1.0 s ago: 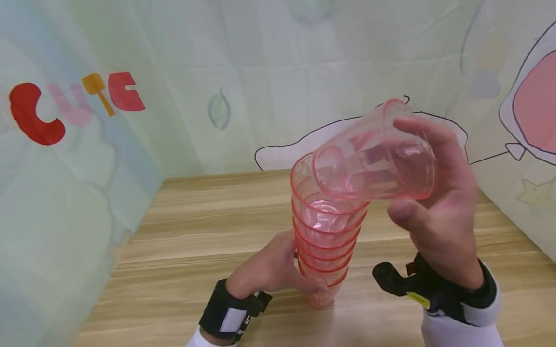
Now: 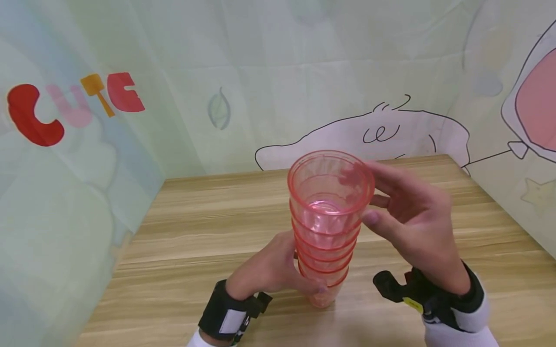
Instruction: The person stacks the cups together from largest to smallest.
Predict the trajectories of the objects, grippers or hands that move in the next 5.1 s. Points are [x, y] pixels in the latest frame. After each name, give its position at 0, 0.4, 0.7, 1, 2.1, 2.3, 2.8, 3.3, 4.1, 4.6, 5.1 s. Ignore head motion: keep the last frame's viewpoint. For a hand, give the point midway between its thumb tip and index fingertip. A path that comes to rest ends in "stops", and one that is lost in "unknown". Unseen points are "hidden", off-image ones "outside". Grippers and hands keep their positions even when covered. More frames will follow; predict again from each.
right hand: [349, 188] [349, 191] [348, 195] [346, 197] [352, 184] [358, 180] [369, 172] [384, 168] [392, 171] [397, 175] [399, 183]

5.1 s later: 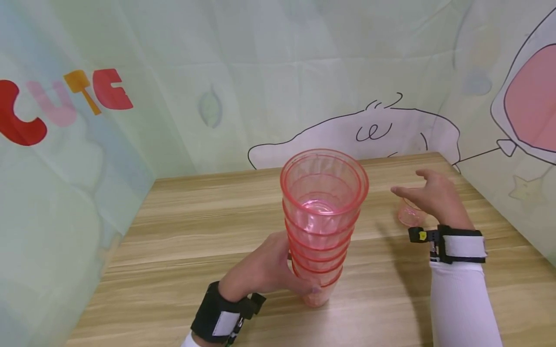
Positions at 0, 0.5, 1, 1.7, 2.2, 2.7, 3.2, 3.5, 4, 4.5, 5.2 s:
small clear pink plastic cup: [413, 209] [413, 209] [412, 207] [409, 205] [405, 196] [397, 185] [390, 175] [388, 171] [387, 166] [389, 162] [395, 158]
right hand: [392, 181] [393, 189] [395, 196] [395, 192] [390, 182] [387, 168] [383, 159] [383, 157] [384, 151] [390, 148] [397, 147]

